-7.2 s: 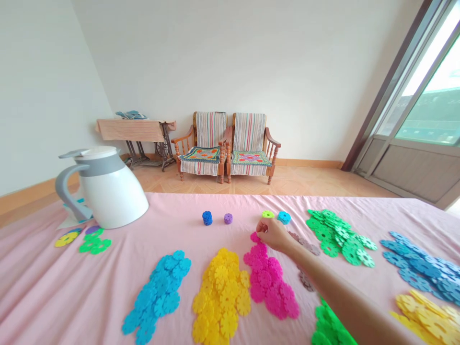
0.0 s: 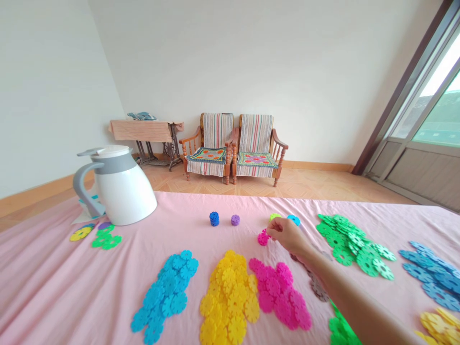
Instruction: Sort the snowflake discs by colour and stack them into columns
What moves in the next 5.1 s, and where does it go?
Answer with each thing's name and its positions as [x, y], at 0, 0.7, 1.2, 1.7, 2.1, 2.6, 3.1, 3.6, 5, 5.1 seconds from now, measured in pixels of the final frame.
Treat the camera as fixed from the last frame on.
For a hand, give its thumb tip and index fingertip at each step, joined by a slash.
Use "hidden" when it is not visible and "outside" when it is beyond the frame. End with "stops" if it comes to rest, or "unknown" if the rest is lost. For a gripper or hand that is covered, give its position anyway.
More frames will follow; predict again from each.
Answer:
magenta snowflake disc: hidden hidden hidden hidden hidden hidden hidden [260, 265] [265, 236] [265, 236]
right hand: [270, 231]/[270, 235] [265, 243]/[261, 232] [267, 245]/[258, 232] [284, 247]/[274, 246] [281, 248]/[271, 247] [282, 247]/[273, 246] [302, 290]/[297, 298] stops

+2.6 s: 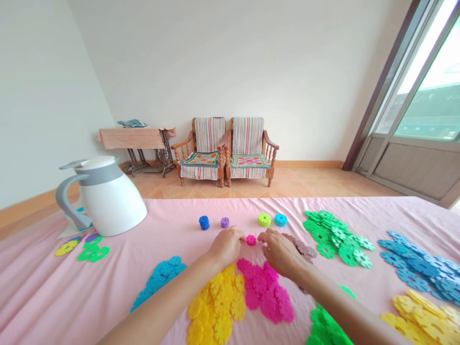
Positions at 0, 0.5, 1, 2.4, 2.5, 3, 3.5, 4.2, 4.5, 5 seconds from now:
magenta snowflake disc: hidden hidden [245, 265] [253, 237] [253, 237] [253, 238] [253, 238] [253, 238] [253, 238] hidden
left hand: [238, 244]/[249, 247] [243, 280]/[252, 271] [244, 275]/[250, 267] [250, 246]/[259, 241] [251, 246]/[258, 243] [254, 250]/[260, 240] [262, 295]/[268, 286] unknown
right hand: [269, 246]/[261, 246] [286, 286]/[282, 294] stops

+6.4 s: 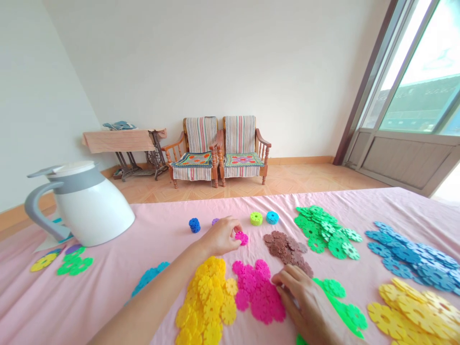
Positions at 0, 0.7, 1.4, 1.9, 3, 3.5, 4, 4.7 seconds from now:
magenta snowflake disc: hidden [238, 266] [237, 258] [243, 235] [243, 236] [243, 236] hidden hidden
magenta snowflake disc: hidden hidden hidden hidden [247, 281] [247, 259] [242, 234] [243, 235]
left hand: [237, 243]/[241, 236] [240, 246]/[243, 239] [234, 265]/[240, 259] [242, 241]/[244, 236] [248, 296]/[256, 286] [244, 268]/[253, 261] [242, 241]/[244, 236] [243, 240]/[247, 234]

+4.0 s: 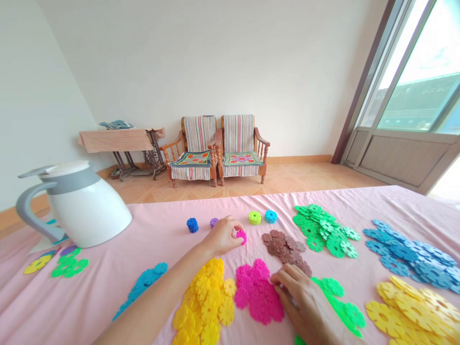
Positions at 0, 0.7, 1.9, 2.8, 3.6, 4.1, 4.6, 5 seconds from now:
magenta snowflake disc: hidden hidden [244, 289] [241, 233] [241, 235] hidden hidden hidden
magenta snowflake disc: hidden hidden hidden hidden [243, 274] [240, 236] stops
left hand: [241, 240]/[243, 236] [241, 240]/[245, 234] [239, 299]/[247, 292] [241, 239]/[244, 238] [246, 290]/[251, 276] [240, 245]/[241, 236] [242, 243]/[241, 234] [238, 251]/[241, 249]

